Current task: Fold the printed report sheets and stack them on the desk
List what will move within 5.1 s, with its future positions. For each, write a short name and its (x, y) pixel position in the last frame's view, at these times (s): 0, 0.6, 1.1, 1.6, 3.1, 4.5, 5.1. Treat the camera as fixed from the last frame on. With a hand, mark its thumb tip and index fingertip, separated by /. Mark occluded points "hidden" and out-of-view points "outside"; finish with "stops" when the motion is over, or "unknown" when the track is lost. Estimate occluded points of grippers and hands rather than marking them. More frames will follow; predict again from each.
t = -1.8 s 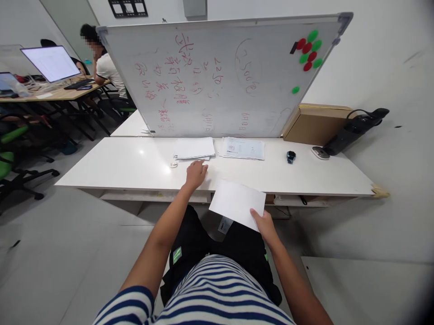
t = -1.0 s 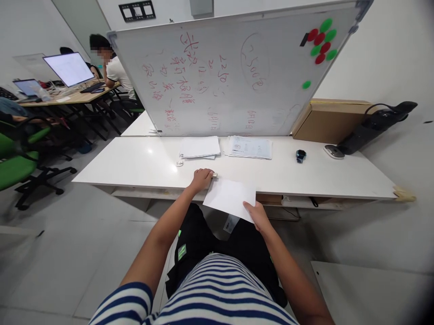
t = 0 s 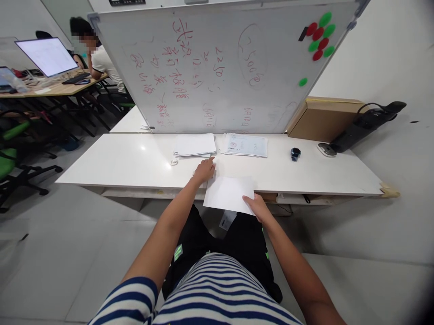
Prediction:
white report sheet bundle: (229, 194) (228, 194) (228, 193) (227, 195) (242, 184) (252, 169) (253, 177)
left hand: (214, 165)/(214, 158) (215, 166)/(215, 160) (217, 168)/(216, 160) (211, 159)/(214, 156) (184, 165)/(187, 166) (237, 173)/(237, 176) (236, 181)/(237, 183)
right hand: (243, 197)/(241, 196) (241, 197)/(240, 195) (241, 197)/(240, 196) (240, 197)/(239, 196) (252, 191)/(253, 190) (259, 180)/(259, 178) (260, 188)/(261, 186)

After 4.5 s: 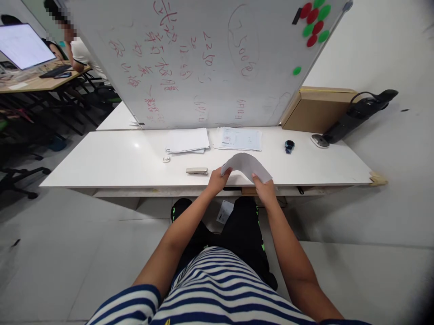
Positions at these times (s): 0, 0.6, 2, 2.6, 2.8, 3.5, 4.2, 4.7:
white report sheet bundle: (245, 164) (246, 172) (188, 140) stops
printed report sheets with blank white top: (241, 138) (241, 138) (241, 138) (240, 142) (241, 142) (241, 142) (242, 142) (226, 179)
left hand: (231, 169)/(231, 172) (230, 177)/(230, 178) (175, 168)/(177, 166) (174, 167)/(176, 166) (174, 167)/(176, 167) (175, 167)/(176, 168) (175, 168)/(176, 168) (213, 180)/(221, 177)
right hand: (252, 175)/(253, 172) (254, 183)/(255, 181) (214, 141)/(218, 134) (233, 149)/(231, 147) (236, 150)/(234, 148) (238, 149)/(236, 146) (237, 147)/(236, 144) (228, 200)/(222, 197)

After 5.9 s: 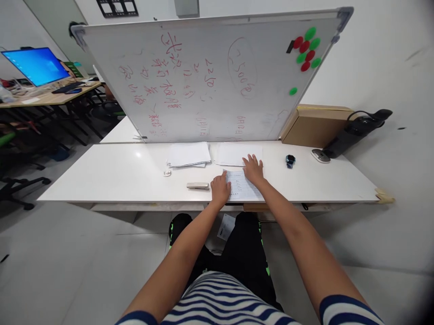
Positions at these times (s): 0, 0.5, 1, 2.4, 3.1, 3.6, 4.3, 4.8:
printed report sheets with blank white top: (243, 185) (242, 185) (243, 186) (242, 192) (244, 192) (244, 192) (240, 194) (248, 190)
right hand: (246, 167)/(243, 159) (250, 168)/(247, 167) (247, 163)/(246, 164) (247, 168)/(243, 164) (250, 165)/(250, 166) (252, 167)/(250, 167) (263, 181)/(263, 187) (244, 201)/(245, 210)

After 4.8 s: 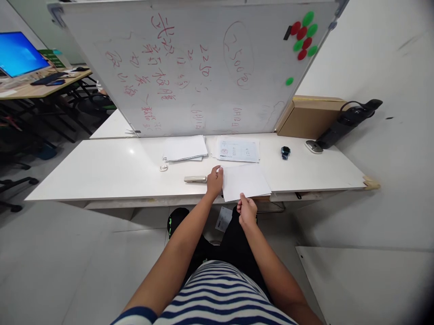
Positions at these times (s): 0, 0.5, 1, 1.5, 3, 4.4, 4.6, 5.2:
printed report sheets with blank white top: (245, 181) (244, 183) (238, 180) (232, 191) (234, 212) (222, 200) stops
left hand: (221, 169)/(221, 167) (227, 176)/(225, 175) (216, 197)/(216, 197) (214, 202)/(215, 201) (218, 209)/(217, 205) (201, 170)/(203, 166) (200, 172)/(203, 169) (200, 173)/(204, 171)
right hand: (242, 192)/(243, 201) (263, 190)/(287, 181) (254, 182)/(257, 179) (253, 192)/(254, 189) (240, 219)/(244, 210) (234, 203)/(234, 203) stops

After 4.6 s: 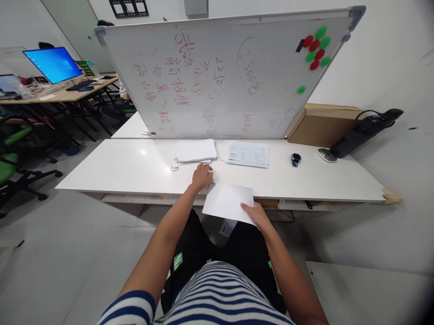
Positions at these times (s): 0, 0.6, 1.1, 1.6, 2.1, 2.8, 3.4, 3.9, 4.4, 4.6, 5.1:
printed report sheets with blank white top: (229, 202) (229, 201) (228, 202) (227, 203) (226, 201) (229, 199) (255, 167) (207, 138) (194, 151) stops
left hand: (209, 173)/(212, 170) (209, 174)/(213, 172) (210, 174)/(214, 171) (212, 174)/(215, 173) (210, 169)/(212, 167) (180, 179)/(177, 173) (181, 179)/(178, 173) (181, 177)/(178, 173) (179, 177)/(178, 172) stops
right hand: (241, 205)/(242, 205) (240, 204)/(241, 204) (239, 203)/(240, 204) (238, 204)/(239, 206) (238, 203)/(239, 204) (241, 201)/(242, 200) (263, 175)/(267, 174) (217, 139)/(220, 139) (207, 152)/(208, 150) (204, 150)/(210, 141) (246, 178)/(248, 170)

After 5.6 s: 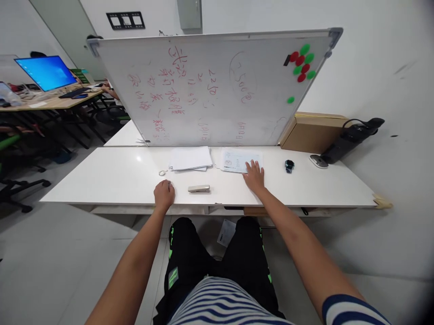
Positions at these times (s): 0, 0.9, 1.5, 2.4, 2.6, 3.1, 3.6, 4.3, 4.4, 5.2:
pale blue report sheets with red stamp: (241, 161) (239, 176) (243, 198) (243, 196) (240, 195) (238, 181) (235, 183) (242, 208) (241, 209) (227, 207)
left hand: (170, 186)/(171, 182) (177, 184)/(181, 183) unknown
right hand: (245, 174)/(246, 164) (254, 191)/(253, 185) (252, 216)/(246, 210) (247, 216)/(242, 211) (246, 214)/(243, 208) (256, 186)/(257, 181) (245, 190)/(243, 186) (255, 215)/(255, 212) (254, 216)/(254, 213) (241, 213)/(240, 210)

